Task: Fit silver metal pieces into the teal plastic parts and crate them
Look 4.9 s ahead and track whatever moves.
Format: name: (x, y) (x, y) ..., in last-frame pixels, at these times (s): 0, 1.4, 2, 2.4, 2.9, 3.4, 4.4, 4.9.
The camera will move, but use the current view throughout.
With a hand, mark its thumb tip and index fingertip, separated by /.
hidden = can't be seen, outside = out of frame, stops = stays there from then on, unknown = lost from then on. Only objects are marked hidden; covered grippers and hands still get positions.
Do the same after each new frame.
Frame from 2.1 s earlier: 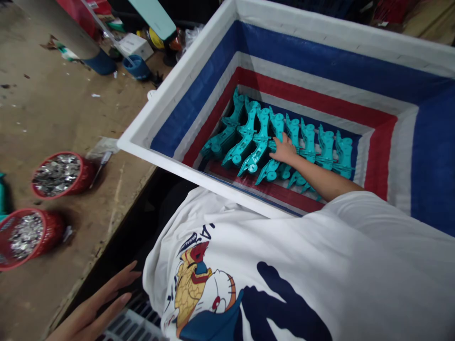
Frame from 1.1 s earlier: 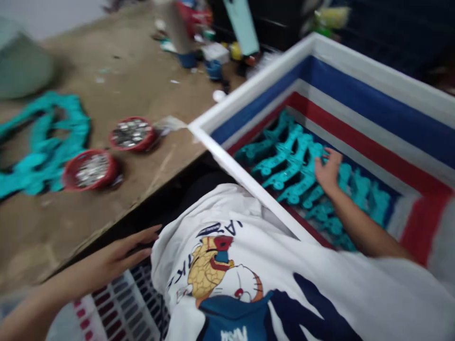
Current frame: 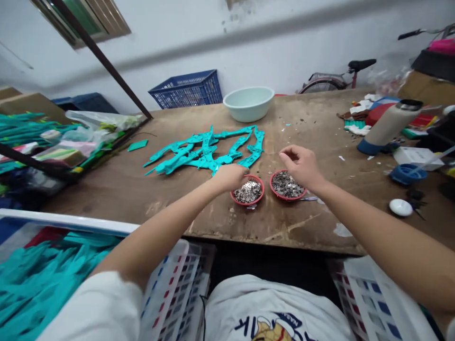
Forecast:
teal plastic bow-shaped part: hidden (246, 221) (259, 220) (259, 222) (259, 221) (260, 221) (250, 221) (246, 221)
right hand: (279, 154)/(278, 158) (283, 224)/(274, 219) (293, 182)/(288, 181) (285, 189)/(280, 188) (284, 190)/(281, 192) (275, 175)/(268, 172) (277, 191)/(272, 195) (272, 210)/(268, 215)

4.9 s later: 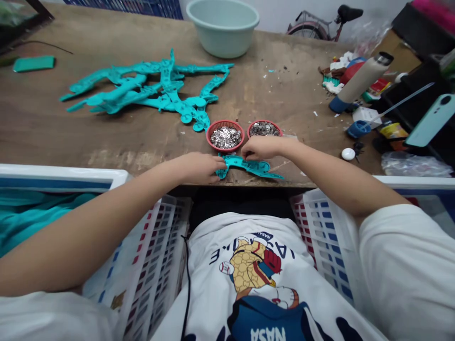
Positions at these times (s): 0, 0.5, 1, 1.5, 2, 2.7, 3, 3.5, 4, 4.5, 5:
small silver metal piece: hidden hidden hidden (216, 133) (226, 135) hidden hidden hidden hidden hidden hidden
left hand: (218, 178)/(226, 173) (224, 155)/(230, 146) (226, 153)/(225, 152) (216, 136)/(217, 134) (226, 139)/(221, 141) (224, 158)/(224, 150) (218, 151)/(223, 147) (224, 137)/(224, 136) (228, 137)/(220, 134) (232, 171)/(238, 167) (231, 175)/(239, 167)
right hand: (249, 158)/(245, 163) (251, 158)/(246, 164) (251, 159)/(248, 165) (240, 150)/(236, 153) (228, 138)/(224, 137) (239, 132)/(233, 132) (239, 147)/(234, 149) (227, 135)/(217, 131) (227, 133)/(224, 135) (242, 151)/(242, 155) (240, 155)/(240, 159)

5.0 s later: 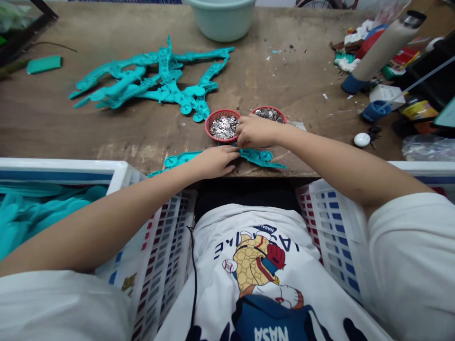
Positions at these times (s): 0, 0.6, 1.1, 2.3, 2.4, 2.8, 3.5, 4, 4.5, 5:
thin metal tool: hidden (284, 135) (280, 138) (253, 151) (252, 152) (253, 151) (266, 122) (249, 135) (249, 136) (250, 130)
right hand: (242, 146)/(242, 149) (256, 136)/(266, 123) (268, 132)/(286, 128) (258, 167)/(266, 159) (259, 167)/(267, 159) (262, 166)/(267, 158) (260, 150)/(264, 146) (238, 136)/(244, 139) (238, 135)/(245, 140) (235, 125)/(245, 137)

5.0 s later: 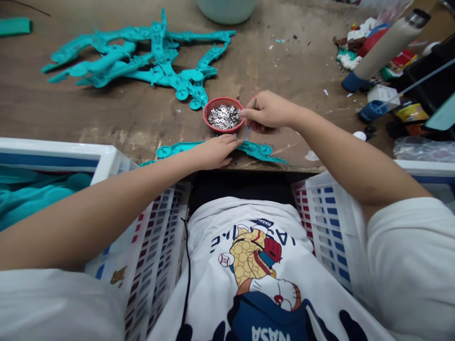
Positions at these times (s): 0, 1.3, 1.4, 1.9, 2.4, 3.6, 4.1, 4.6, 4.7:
teal plastic bow-shaped part: (225, 147) (224, 147) (225, 147) (224, 148) (224, 147) hidden (309, 92) stops
teal plastic bow-shaped part: (164, 72) (164, 72) (164, 72) (164, 72) (164, 72) (163, 64) (176, 26) (236, 136) (244, 150)
thin metal tool: (250, 121) (251, 130) (252, 136) (251, 129) (250, 127) (252, 132) stops
left hand: (230, 158)/(241, 144) (231, 157)/(242, 145) (231, 157)/(242, 145) (231, 158)/(242, 144) (230, 158)/(238, 146) (167, 95)/(187, 87) (153, 87)/(174, 91) (128, 174)/(181, 175) (152, 163)/(193, 159)
right hand: (235, 114)/(245, 128) (241, 127)/(247, 138) (241, 135)/(250, 141) (238, 127)/(250, 137) (244, 126)/(247, 134) unknown

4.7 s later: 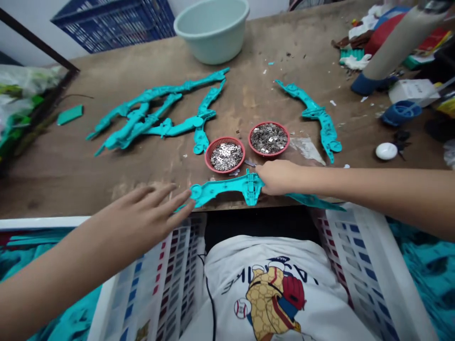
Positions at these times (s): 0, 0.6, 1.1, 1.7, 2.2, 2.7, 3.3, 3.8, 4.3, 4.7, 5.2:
left hand: (163, 222)/(198, 211) (229, 210)/(245, 205) (246, 195)/(257, 192) (245, 189)/(253, 190) (229, 161)/(229, 162) (226, 158)/(228, 158) (238, 163)/(235, 163) (231, 161)/(232, 158) (227, 162)/(230, 158) (225, 160)/(228, 158) (240, 152)/(237, 148)
right hand: (265, 188)/(259, 177) (266, 145)/(264, 148) (263, 145)/(265, 146) (262, 146)/(264, 146) (264, 136)/(262, 136) (260, 153)/(255, 154) (274, 178)/(271, 175) (271, 178)/(272, 178) (267, 179)/(272, 177) (272, 181)/(275, 177) (244, 158)/(241, 150)

